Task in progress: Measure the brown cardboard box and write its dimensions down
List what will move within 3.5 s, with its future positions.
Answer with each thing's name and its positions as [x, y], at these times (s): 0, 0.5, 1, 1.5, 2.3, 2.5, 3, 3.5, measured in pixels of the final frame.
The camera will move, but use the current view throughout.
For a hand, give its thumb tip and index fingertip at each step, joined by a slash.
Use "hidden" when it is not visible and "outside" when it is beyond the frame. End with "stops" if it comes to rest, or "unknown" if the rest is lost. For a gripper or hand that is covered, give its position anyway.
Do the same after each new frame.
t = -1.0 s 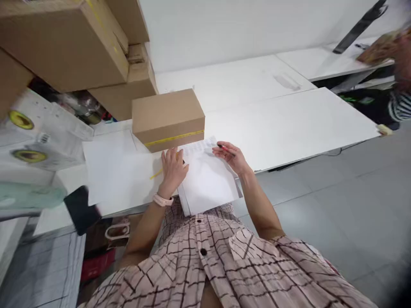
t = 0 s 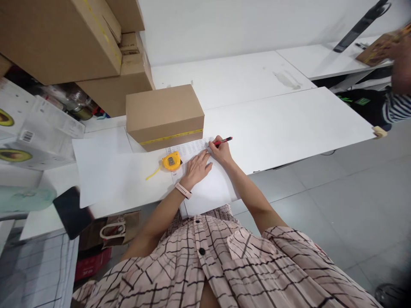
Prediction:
red and black pen: [221, 142] [220, 143] [221, 142] [221, 141] [222, 141] [222, 141] [222, 141] [220, 157]
left hand: [210, 164]/[210, 154] [210, 164]/[210, 154] [210, 163]/[210, 154] [210, 163]/[210, 154] [209, 163]/[210, 154] [210, 163]/[210, 154] [209, 163]/[210, 154] [199, 165]/[201, 160]
right hand: [210, 142]/[215, 146] [210, 143]/[215, 147] [211, 142]/[215, 147] [211, 143]/[216, 147] [211, 142]/[216, 146] [211, 142]/[216, 147] [212, 143]/[216, 146] [214, 150]/[212, 148]

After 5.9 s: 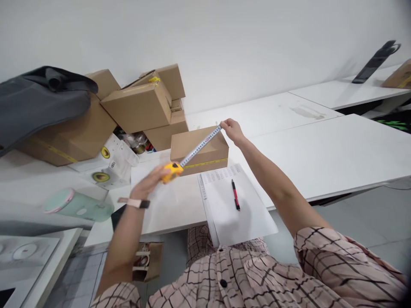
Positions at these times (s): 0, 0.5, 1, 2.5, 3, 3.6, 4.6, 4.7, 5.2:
brown cardboard box with yellow tape: [200, 151] [200, 151] [200, 151] [203, 142] [201, 143] [203, 151] [201, 148] stops
yellow tape measure: [172, 172] [190, 169] [207, 166] [215, 176] [219, 182] [224, 198] [188, 137] [185, 133] [186, 140]
red and black pen: [236, 195] [236, 195] [236, 195] [236, 195] [236, 195] [236, 195] [236, 195] [236, 195] [261, 175]
right hand: [220, 124]/[220, 128] [204, 125]/[200, 125] [200, 132]/[198, 133] [222, 121]/[215, 113] [214, 125]/[209, 122] [215, 138]/[217, 132] [271, 191]/[267, 189] [253, 186]/[252, 184] [253, 172]/[250, 170]

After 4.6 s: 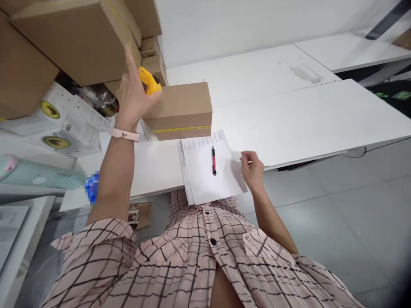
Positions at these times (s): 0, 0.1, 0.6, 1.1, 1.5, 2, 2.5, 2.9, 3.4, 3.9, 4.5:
red and black pen: [214, 161] [214, 161] [240, 142] [237, 135] stops
right hand: [247, 158]/[245, 156] [232, 154]/[231, 152] [233, 139]/[231, 137] [222, 133]/[228, 136] [226, 135]/[231, 139] stops

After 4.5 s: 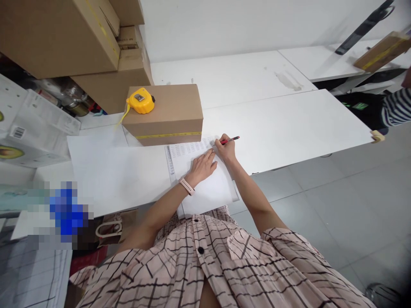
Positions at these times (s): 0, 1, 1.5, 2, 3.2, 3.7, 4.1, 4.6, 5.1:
red and black pen: [228, 141] [223, 168] [219, 161] [218, 164] [223, 151] stops
left hand: [215, 162]/[216, 153] [180, 173]/[170, 159] [182, 169]/[173, 155] [184, 171]/[178, 158] [155, 160]/[154, 156] unknown
right hand: [217, 141]/[222, 145] [220, 157]/[216, 152] [218, 149]/[214, 144] [216, 152]/[213, 147] [227, 165]/[227, 162] [231, 189]/[233, 191] [229, 189]/[231, 191] [222, 191]/[226, 192] [220, 188]/[223, 192]

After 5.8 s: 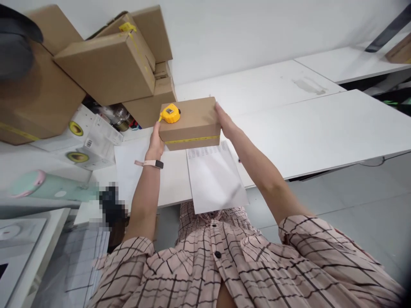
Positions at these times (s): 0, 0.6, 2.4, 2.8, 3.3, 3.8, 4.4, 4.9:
brown cardboard box with yellow tape: [190, 123] [201, 129] [201, 126] stops
yellow tape measure: [170, 114] [170, 114] [150, 119] [159, 121] [175, 155] [204, 143] [209, 145] [211, 146]
left hand: [156, 118]/[166, 123] [175, 133]/[176, 130] [148, 107]/[149, 112] [157, 111]/[158, 116] [179, 152]/[186, 145] [202, 129]/[209, 135] [208, 131]/[213, 138] [210, 132]/[215, 139]
right hand: [216, 102]/[210, 105] [221, 118]/[222, 110] [232, 97]/[238, 107] [224, 107]/[231, 114] [217, 91]/[227, 98] [208, 97]/[202, 95] [206, 106]/[201, 101] [206, 108]/[200, 103]

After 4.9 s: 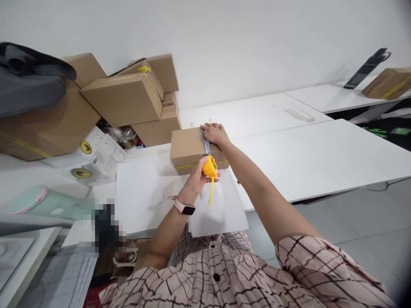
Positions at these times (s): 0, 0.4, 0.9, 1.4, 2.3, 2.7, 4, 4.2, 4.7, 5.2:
brown cardboard box with yellow tape: [198, 151] [198, 151] [203, 147] [201, 134] [201, 134] [201, 136] [204, 147] stops
yellow tape measure: [210, 168] [184, 178] [170, 149] [198, 170] [202, 176] [197, 184] [193, 188] [182, 143] [189, 142] [189, 142]
red and black pen: [242, 175] [242, 175] [242, 175] [242, 175] [242, 175] [242, 175] [242, 175] [245, 173] [252, 177] [234, 185]
left hand: [209, 155]/[214, 161] [187, 173]/[183, 166] [170, 143]/[170, 143] [199, 166]/[201, 160] [205, 174]/[204, 166] [198, 186]/[198, 173] [199, 198]/[183, 168] [192, 153]/[176, 130] [185, 172]/[179, 163] [202, 199]/[196, 187]
right hand: [206, 132]/[201, 127] [226, 119]/[223, 116] [221, 127]/[226, 123] [219, 117]/[212, 114] [210, 123]/[203, 114] [212, 122]/[210, 113] [245, 174]/[244, 174] [239, 170]/[247, 167] [253, 175]/[248, 172] [244, 175]/[232, 176]

